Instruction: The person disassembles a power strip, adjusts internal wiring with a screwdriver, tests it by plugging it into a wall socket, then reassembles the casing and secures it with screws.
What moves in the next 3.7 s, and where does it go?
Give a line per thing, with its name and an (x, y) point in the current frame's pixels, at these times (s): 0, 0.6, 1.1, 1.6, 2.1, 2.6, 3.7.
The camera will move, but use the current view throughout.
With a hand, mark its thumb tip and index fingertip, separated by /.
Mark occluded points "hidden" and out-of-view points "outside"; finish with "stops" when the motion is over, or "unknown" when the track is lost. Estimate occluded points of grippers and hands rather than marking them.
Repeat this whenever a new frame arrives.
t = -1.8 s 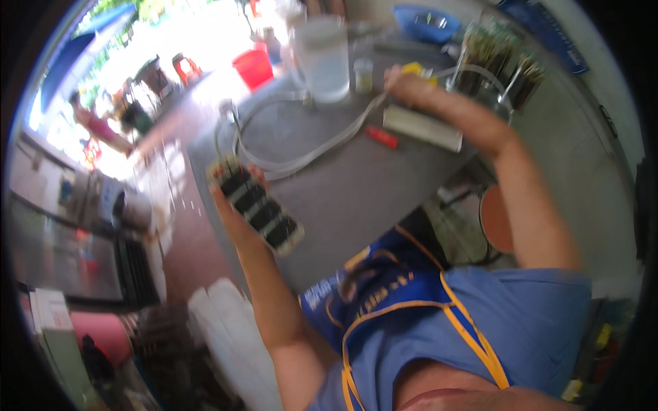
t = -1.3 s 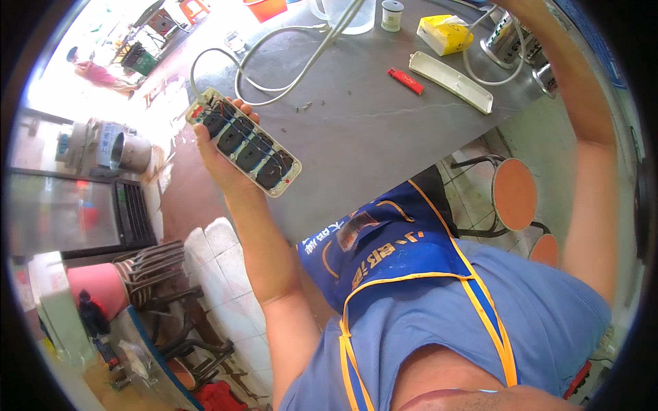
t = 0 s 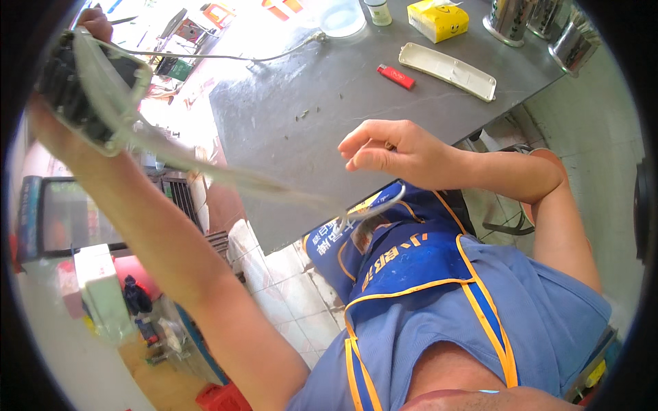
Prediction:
white power strip with cord and plug: (93, 90) (82, 146) (95, 351) (229, 396) (227, 391) (222, 379) (222, 373)
small tester screwdriver: (391, 147) (275, 109) (223, 99) (166, 230) (153, 309) (153, 323) hidden
right hand: (356, 165)/(343, 154) (296, 72)/(295, 71) (179, 101)/(177, 101) unknown

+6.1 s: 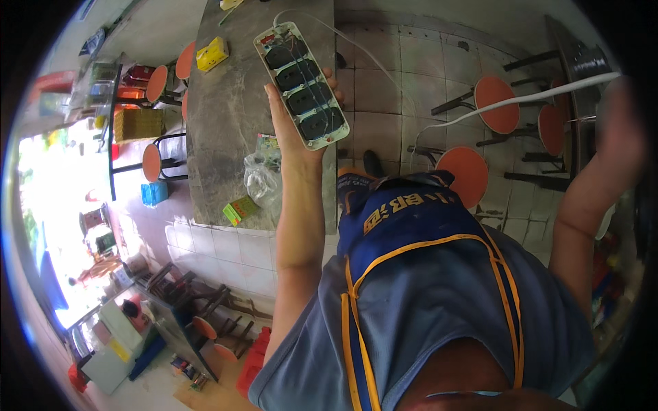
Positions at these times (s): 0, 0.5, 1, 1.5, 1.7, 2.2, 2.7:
white power strip with cord and plug: (301, 86) (271, 55) outside outside outside outside outside
left hand: (262, 87)/(309, 63) (231, 95)/(270, 67) (229, 86)/(261, 58) (224, 84)/(241, 54) (249, 87)/(256, 60) (299, 63)/(293, 44) (301, 88)/(296, 68)

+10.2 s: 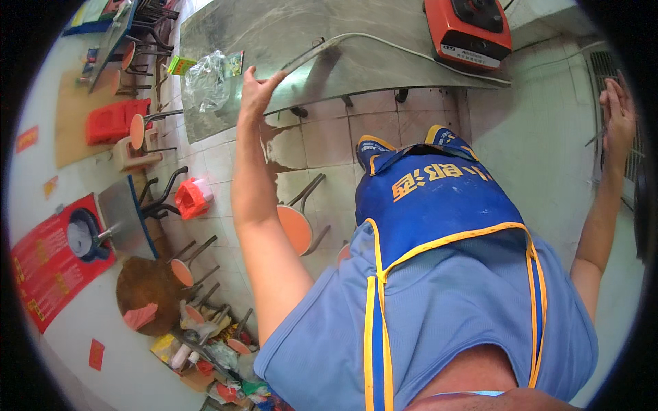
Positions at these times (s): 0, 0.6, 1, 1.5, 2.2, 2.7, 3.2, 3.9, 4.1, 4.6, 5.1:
white power strip with cord and plug: (300, 59) (291, 55) (294, 54) (294, 57) (299, 65) (298, 65) (302, 66) (304, 67) (303, 68) (311, 70) (326, 64)
small tester screwdriver: (597, 136) (574, 152) (569, 151) (561, 146) (553, 150) (551, 152) (549, 152) (547, 150) (533, 142) (487, 155) (491, 151)
left hand: (283, 74)/(252, 70) (262, 48)/(257, 66) (264, 49)/(258, 66) (266, 58)/(260, 70) (269, 75)/(260, 79) (262, 67)/(266, 80) (267, 70)/(268, 81) (271, 73)/(269, 83) (271, 75)/(269, 83) (289, 91)/(267, 74) (305, 92)/(285, 67)
right hand: (611, 90)/(607, 76) (589, 106)/(592, 89) (583, 104)/(588, 85) (567, 96)/(569, 75) (555, 96)/(551, 76) (551, 99)/(547, 82) (550, 96)/(545, 79) (546, 96)/(541, 80) (543, 100)/(540, 83) (502, 139)/(494, 139) (509, 145)/(501, 145)

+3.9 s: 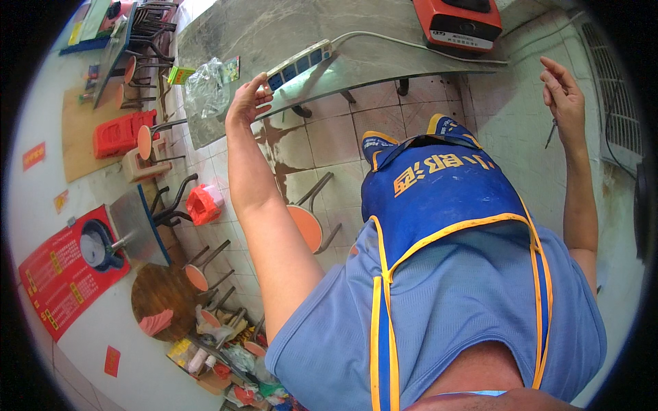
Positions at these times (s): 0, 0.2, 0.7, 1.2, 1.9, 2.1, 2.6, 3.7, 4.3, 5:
white power strip with cord and plug: (297, 66) (297, 66) (305, 67) (321, 61) (340, 53) stops
small tester screwdriver: (551, 133) (536, 126) (490, 141) (493, 137) (444, 99) (429, 79) (374, 39) (385, 23) (367, 28) (370, 26)
left hand: (264, 74)/(265, 84) (264, 76)/(264, 84) (284, 91)/(262, 75) (301, 90)/(279, 67) (341, 174)/(337, 171) (350, 200)/(345, 197) (330, 206)/(330, 204) (354, 205)/(350, 202) (359, 204)/(356, 202) (361, 202)/(357, 200)
right hand: (545, 75)/(539, 58) (543, 80)/(539, 63) (505, 124)/(497, 125) (513, 130)/(504, 131) (464, 94)/(450, 92) (442, 71)/(427, 72) (393, 28)/(377, 32) (406, 8)/(388, 15) (384, 9)/(369, 20) (387, 8)/(374, 18)

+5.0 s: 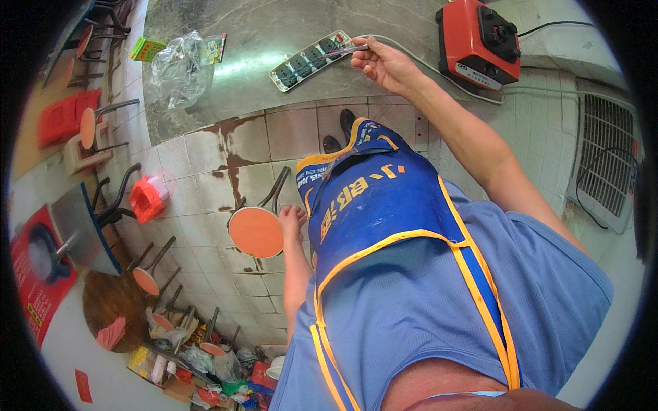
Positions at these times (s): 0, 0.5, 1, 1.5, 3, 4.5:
white power strip with cord and plug: (311, 62) (311, 62) (311, 62) (311, 62) (324, 38) (319, 25)
small tester screwdriver: (347, 51) (353, 53) (357, 52) (379, 65) (415, 137) (434, 164)
left hand: (296, 207)/(292, 204) (296, 206)/(292, 203) (299, 206)/(293, 204) (282, 150)/(265, 140) (327, 45)/(283, 2) (313, 10)/outside
right hand: (370, 39)/(353, 44) (376, 40)/(358, 46) (380, 40)/(361, 45) (402, 50)/(382, 57) (448, 142)/(428, 133) (460, 168)/(443, 160)

